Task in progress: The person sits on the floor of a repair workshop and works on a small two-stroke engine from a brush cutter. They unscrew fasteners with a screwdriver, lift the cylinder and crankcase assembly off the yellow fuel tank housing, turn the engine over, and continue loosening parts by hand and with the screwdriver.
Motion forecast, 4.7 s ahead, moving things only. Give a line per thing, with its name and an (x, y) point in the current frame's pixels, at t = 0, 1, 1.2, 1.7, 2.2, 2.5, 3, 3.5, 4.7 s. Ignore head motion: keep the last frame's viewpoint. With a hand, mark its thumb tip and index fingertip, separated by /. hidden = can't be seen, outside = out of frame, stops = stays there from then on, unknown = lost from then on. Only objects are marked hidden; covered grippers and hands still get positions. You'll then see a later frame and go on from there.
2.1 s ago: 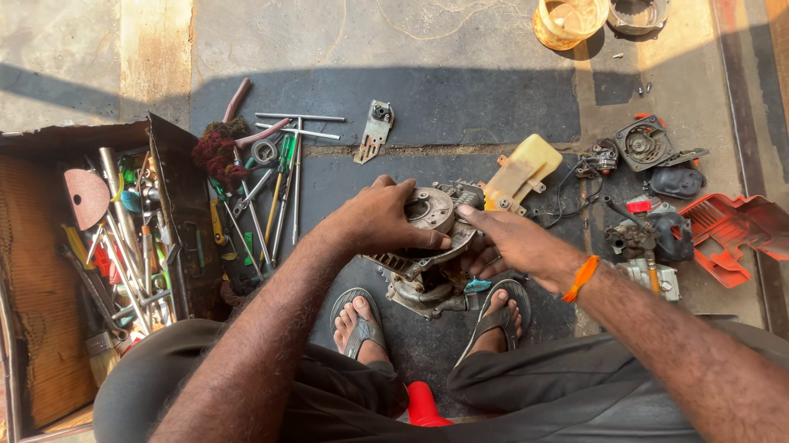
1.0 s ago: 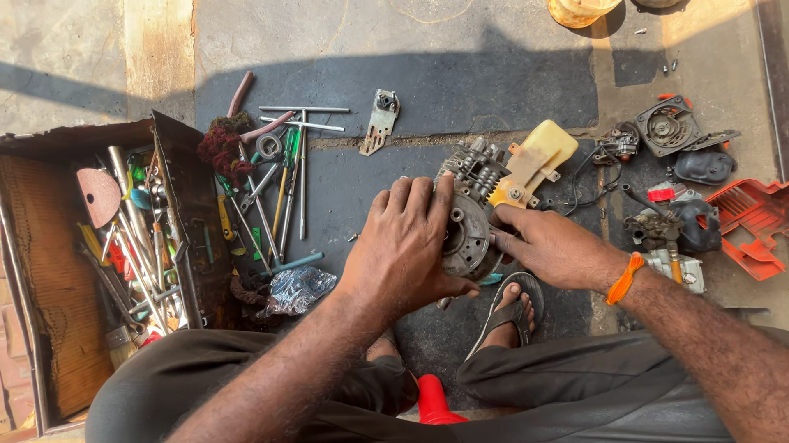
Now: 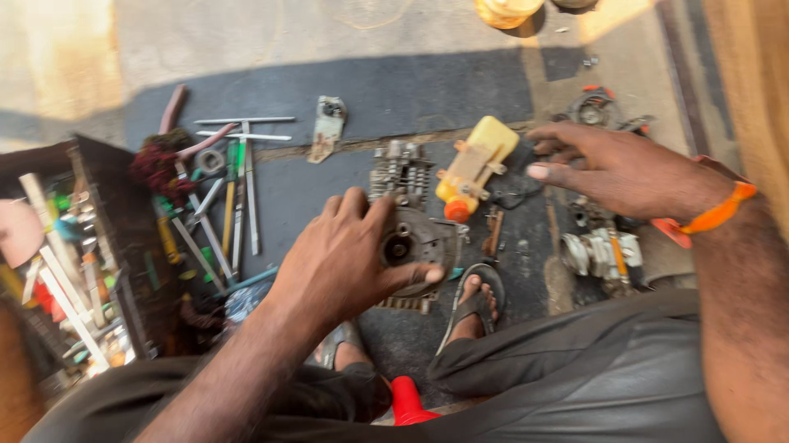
small engine block with flywheel: (408, 231) (407, 225) (407, 225) (407, 225) (398, 230) (387, 239) (371, 276) (373, 294) (384, 239)
teal T-handle screwdriver: (455, 273) hidden hidden hidden (455, 223) (571, 133) (480, 195) (478, 224) (409, 206)
left hand: (432, 274)/(383, 205) outside/(12, 17) (0, 19)/(101, 28) (383, 215)/(335, 146) (419, 302)/(380, 192) (418, 302)/(374, 201) (394, 312)/(361, 241) (371, 314)/(362, 282) (426, 302)/(372, 209)
right hand: (526, 176)/(532, 137) (498, 201)/(501, 155) (486, 219)/(490, 192) (450, 267)/(452, 262) (457, 231)/(468, 228) (582, 138)/(577, 130) (510, 180)/(492, 164) (503, 200)/(488, 191) (419, 206)/(415, 185)

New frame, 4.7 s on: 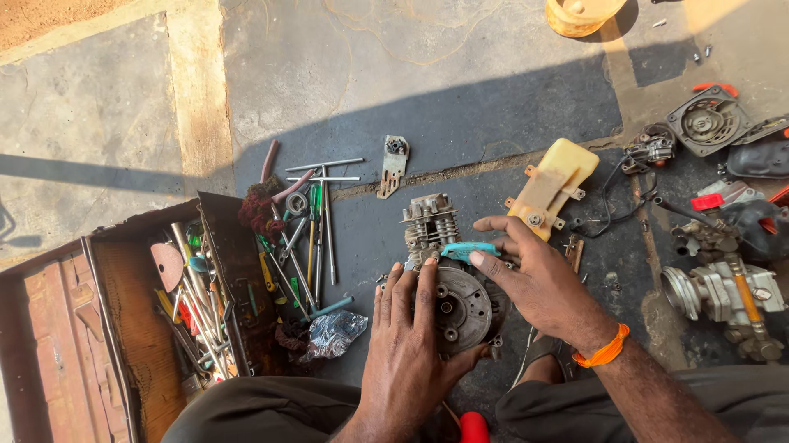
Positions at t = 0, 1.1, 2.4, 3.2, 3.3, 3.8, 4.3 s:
small engine block with flywheel: (446, 281) (464, 264) (458, 266) (449, 265) (449, 264) (455, 262) (458, 264)
teal T-handle screwdriver: (467, 252) (486, 227) (530, 225) (476, 224) (476, 222) (450, 214) (454, 217)
left hand: (484, 356)/(426, 261) (469, 361)/(441, 247) (467, 341)/(441, 249) (492, 321)/(406, 262) (493, 320)/(409, 263) (502, 315)/(410, 257) (489, 341)/(416, 263)
right hand: (475, 257)/(472, 232) (472, 229)/(473, 187) (522, 226)/(515, 212) (475, 239)/(471, 230) (473, 240)/(466, 230) (465, 239)/(459, 236) (469, 237)/(465, 238)

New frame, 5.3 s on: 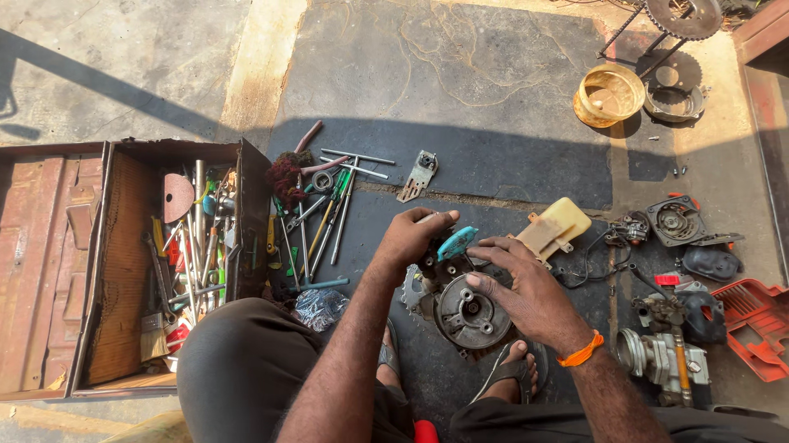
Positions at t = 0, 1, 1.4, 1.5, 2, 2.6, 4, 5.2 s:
small engine block with flywheel: (462, 293) (476, 294) (478, 293) (476, 293) (486, 298) (492, 304) (481, 297) (482, 304)
teal T-handle screwdriver: (455, 244) (457, 253) (467, 240) (463, 236) (408, 217) (401, 251) (424, 267) (423, 291)
left hand: (452, 215)/(443, 221) (471, 265)/(467, 233) (472, 252)/(466, 243) (471, 242)/(463, 235) (410, 201)/(408, 216) (419, 255)/(415, 266) (429, 260)/(426, 254) (434, 277)/(428, 263)
right hand: (468, 281)/(469, 251) (468, 330)/(508, 251) (474, 330)/(514, 250) (472, 329)/(513, 247) (488, 340)/(522, 252) (536, 370)/(554, 273) (470, 329)/(519, 265) (486, 341)/(517, 266)

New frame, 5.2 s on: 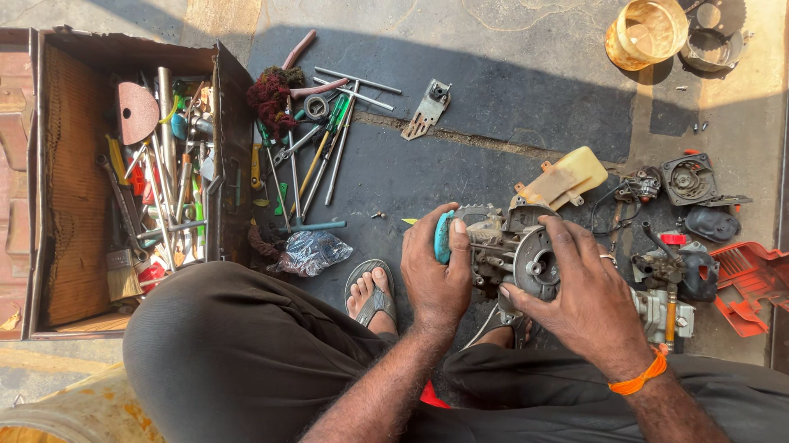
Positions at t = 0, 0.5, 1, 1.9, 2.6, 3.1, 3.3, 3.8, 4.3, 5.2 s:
small engine block with flywheel: (508, 256) (516, 256) (522, 253) (536, 260) (524, 251) (506, 262) (520, 272) (515, 263) (547, 261) (557, 271)
teal T-handle screwdriver: (446, 239) (455, 251) (460, 253) (480, 274) (472, 266) (433, 270) (395, 248) (438, 243) (479, 232) (498, 234)
left hand: (459, 224)/(449, 207) (477, 236)/(468, 221) (480, 236)/(468, 229) (502, 254)/(486, 241) (488, 245)/(483, 243) (449, 252)/(457, 249) (413, 226)/(437, 246) (446, 236)/(444, 241) (494, 231)/(482, 230) (515, 234)/(500, 226)
right hand: (506, 294)/(550, 216) (522, 300)/(542, 212) (522, 289)/(579, 218) (562, 318)/(608, 235) (534, 297)/(579, 217) (518, 309)/(570, 227) (534, 302)/(584, 218) (528, 309)/(589, 227) (552, 304)/(610, 228) (569, 315)/(618, 244)

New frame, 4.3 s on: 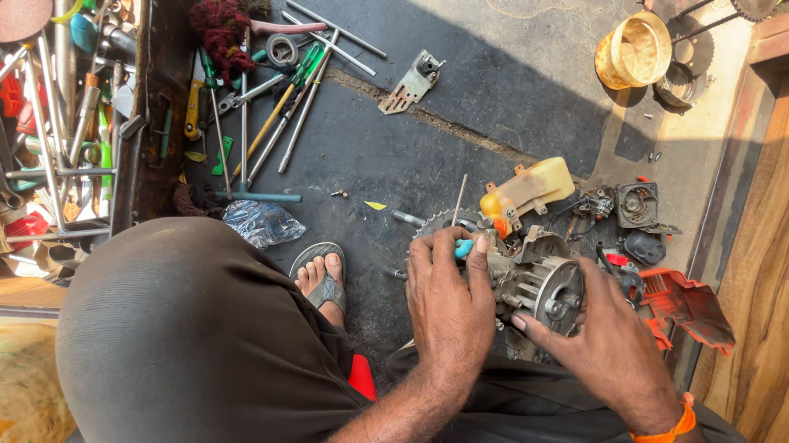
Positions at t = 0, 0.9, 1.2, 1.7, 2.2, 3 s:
small engine block with flywheel: (524, 281) (533, 293) (577, 303) (540, 318) (506, 299) (515, 307)
teal T-handle screwdriver: (461, 241) (484, 249) (552, 237) (514, 245) (439, 226) (485, 257)
left hand: (480, 244)/(463, 238) (505, 253)/(486, 239) (592, 262)/(563, 231) (532, 258)/(510, 241) (462, 230)/(458, 220) (498, 264)/(476, 241)
right hand: (517, 322)/(586, 252) (532, 335)/(587, 268) (542, 356)/(625, 273) (528, 368)/(581, 282) (519, 357)/(562, 262) (511, 356)/(554, 261)

